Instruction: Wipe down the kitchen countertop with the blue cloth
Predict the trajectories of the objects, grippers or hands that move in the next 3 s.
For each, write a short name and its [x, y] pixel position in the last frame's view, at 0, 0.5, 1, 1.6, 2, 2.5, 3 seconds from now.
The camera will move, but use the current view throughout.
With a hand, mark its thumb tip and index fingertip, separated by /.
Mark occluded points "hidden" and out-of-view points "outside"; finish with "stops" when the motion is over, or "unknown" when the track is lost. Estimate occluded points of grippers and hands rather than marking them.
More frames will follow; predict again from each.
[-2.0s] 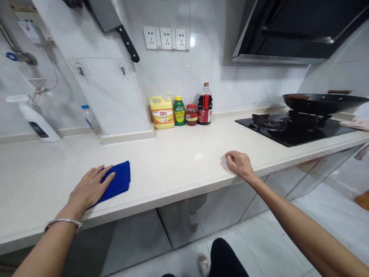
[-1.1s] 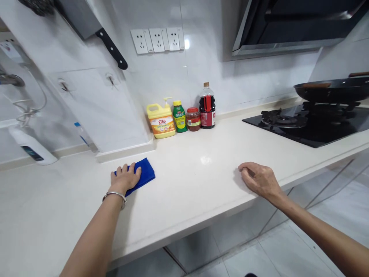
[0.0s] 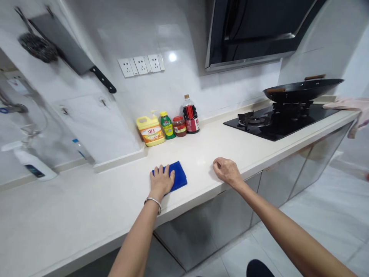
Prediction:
blue cloth: [172, 177] [172, 183] [147, 193] [138, 187] [174, 165] [193, 171] [172, 185]
left hand: [173, 171]/[168, 165] [184, 182]/[183, 171] [158, 197]/[161, 185] [151, 185]/[149, 176] [187, 164]/[183, 157] [207, 171]/[203, 162] [187, 189]/[187, 176]
right hand: [216, 164]/[214, 165] [221, 174]/[215, 173] [224, 178]/[217, 175] [220, 184]/[216, 176] [220, 184]/[216, 176] [222, 182]/[217, 175] [225, 184]/[218, 175]

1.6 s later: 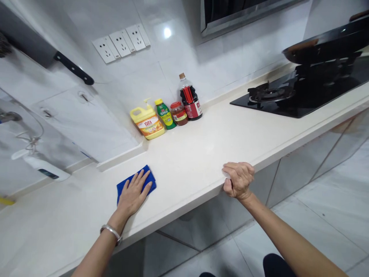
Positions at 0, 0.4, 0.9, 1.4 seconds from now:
blue cloth: [137, 185] [174, 159] [194, 165] [171, 183]
left hand: [150, 183]/[149, 172] [187, 157]/[183, 149] [210, 165]/[206, 154] [187, 188]/[187, 172]

